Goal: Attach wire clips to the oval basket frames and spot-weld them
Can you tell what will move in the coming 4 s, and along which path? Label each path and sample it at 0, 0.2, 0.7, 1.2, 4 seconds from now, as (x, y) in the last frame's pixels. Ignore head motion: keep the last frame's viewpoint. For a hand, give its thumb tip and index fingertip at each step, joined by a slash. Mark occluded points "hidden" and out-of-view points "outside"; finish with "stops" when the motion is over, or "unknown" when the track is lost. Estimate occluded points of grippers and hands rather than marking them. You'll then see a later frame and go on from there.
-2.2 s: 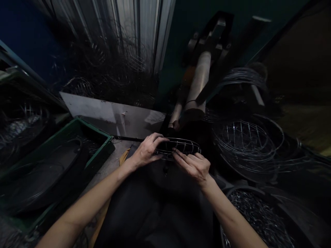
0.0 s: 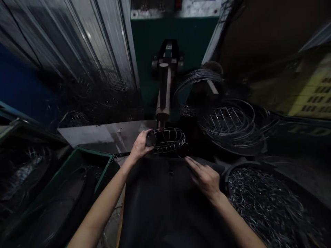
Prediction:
oval wire basket frame: (165, 141) (162, 138) (157, 173) (137, 169) (157, 130)
left hand: (153, 146)/(152, 129) (149, 144)/(149, 131) (134, 175)/(140, 175) (135, 174)/(134, 157) (143, 129)/(152, 133)
right hand: (189, 165)/(180, 154) (216, 204)/(209, 191) (202, 163)/(197, 159) (164, 153)/(163, 154) (205, 162)/(196, 153)

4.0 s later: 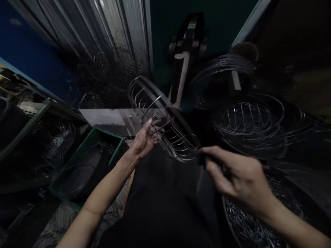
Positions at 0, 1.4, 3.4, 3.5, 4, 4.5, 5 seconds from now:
oval wire basket frame: (164, 121) (148, 144) (148, 139) (150, 143) (154, 139) (156, 144) (156, 140)
left hand: (151, 117)/(160, 122) (149, 122)/(157, 126) (148, 120)/(157, 126) (149, 121)/(157, 126) (148, 121)/(156, 132) (151, 122)/(155, 126) (147, 122)/(152, 125)
right hand: (207, 157)/(200, 147) (177, 131)/(176, 126) (177, 123)/(178, 121) (180, 127)/(180, 122) (177, 120)/(180, 120) (182, 126)/(181, 123) (180, 124)/(179, 122)

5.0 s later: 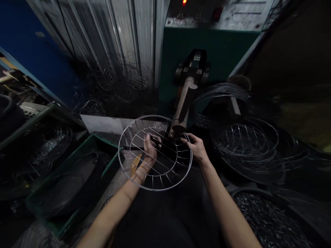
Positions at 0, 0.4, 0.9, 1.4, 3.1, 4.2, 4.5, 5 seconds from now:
right hand: (181, 139)/(180, 137) (180, 135)/(179, 135) (181, 138)/(180, 137) (180, 136)/(179, 135) (183, 137)/(181, 134) (182, 138)/(181, 136) (184, 142)/(183, 138) (178, 131)/(178, 130)

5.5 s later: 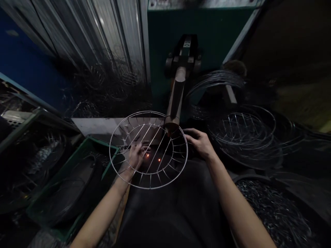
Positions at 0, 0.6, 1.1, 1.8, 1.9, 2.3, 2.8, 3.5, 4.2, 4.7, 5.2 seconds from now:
right hand: (182, 134)/(181, 130) (177, 130)/(179, 129) (177, 131)/(179, 128) (179, 129)/(178, 127) (179, 130)/(178, 128) (180, 138)/(180, 134) (176, 133)/(176, 132) (179, 131)/(180, 131) (181, 135)/(182, 132) (179, 132)/(183, 129) (178, 131)/(181, 127)

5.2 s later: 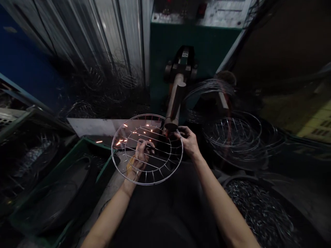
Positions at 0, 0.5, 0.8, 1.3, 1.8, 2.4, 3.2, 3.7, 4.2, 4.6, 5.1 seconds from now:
oval wire basket frame: (147, 149) (146, 148) (148, 147) (148, 147) (146, 146) (149, 146) (147, 148) (149, 154) (152, 156) (157, 162) (152, 153)
left hand: (147, 142)/(148, 146) (146, 142)/(145, 145) (148, 142)/(146, 144) (147, 143)/(145, 145) (146, 142)/(145, 144) (148, 145)/(147, 145) (148, 141)/(157, 140) (154, 150)/(155, 151) (154, 149)/(158, 151) (159, 155)/(161, 157) (155, 147)/(158, 148)
right hand: (175, 135)/(178, 130) (178, 140)/(177, 137) (173, 135)/(173, 135) (177, 140)/(178, 136) (174, 135)/(174, 134) (176, 135)/(176, 134) (175, 133)/(174, 132) (174, 133)/(174, 133) (179, 139)/(178, 137) (185, 145)/(184, 140) (176, 134)/(177, 134)

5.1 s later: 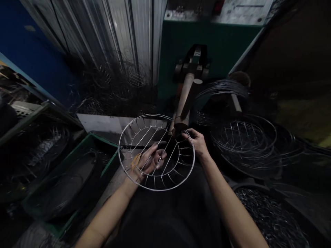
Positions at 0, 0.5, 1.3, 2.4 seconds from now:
oval wire basket frame: (157, 152) (156, 152) (156, 149) (154, 144)
left hand: (160, 146)/(162, 148) (160, 145)/(165, 146) (159, 144)/(166, 140) (156, 137)/(162, 132)

